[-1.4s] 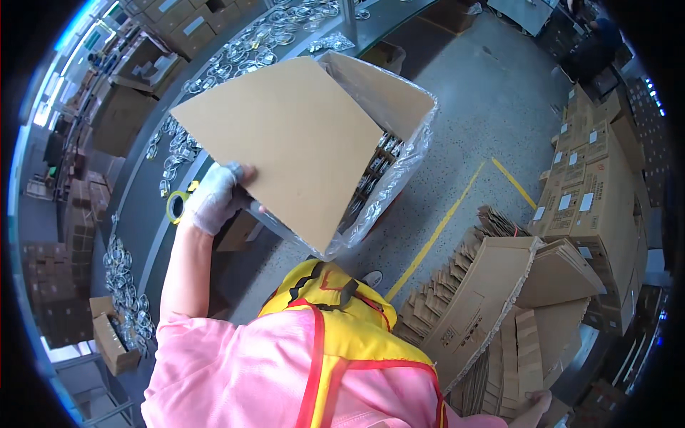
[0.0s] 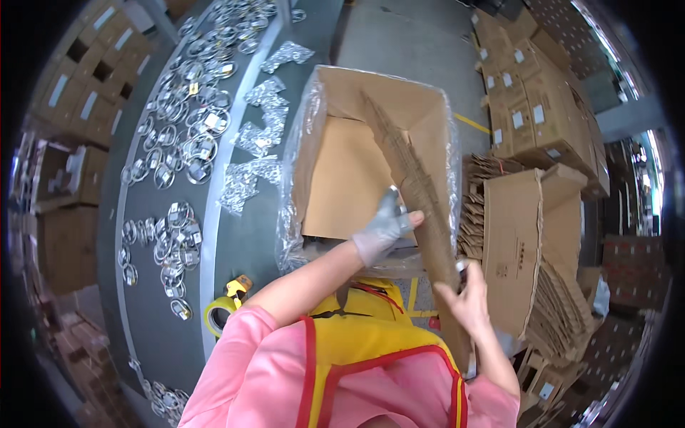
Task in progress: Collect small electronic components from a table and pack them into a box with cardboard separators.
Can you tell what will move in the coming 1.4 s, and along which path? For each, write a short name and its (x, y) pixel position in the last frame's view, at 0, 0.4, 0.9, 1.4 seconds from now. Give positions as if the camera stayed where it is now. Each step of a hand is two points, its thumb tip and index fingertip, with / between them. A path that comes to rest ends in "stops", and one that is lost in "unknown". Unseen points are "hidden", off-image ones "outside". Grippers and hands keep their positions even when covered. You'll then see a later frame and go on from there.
cardboard grid divider: (425, 214) (397, 211) (342, 191) (313, 208)
left hand: (420, 217)/(408, 193) (354, 191)/(350, 196) (313, 230)/(299, 216) (204, 285)/(177, 283)
right hand: (443, 286)/(461, 267) (438, 218)/(434, 213) (392, 196)/(393, 185) (253, 185)/(247, 172)

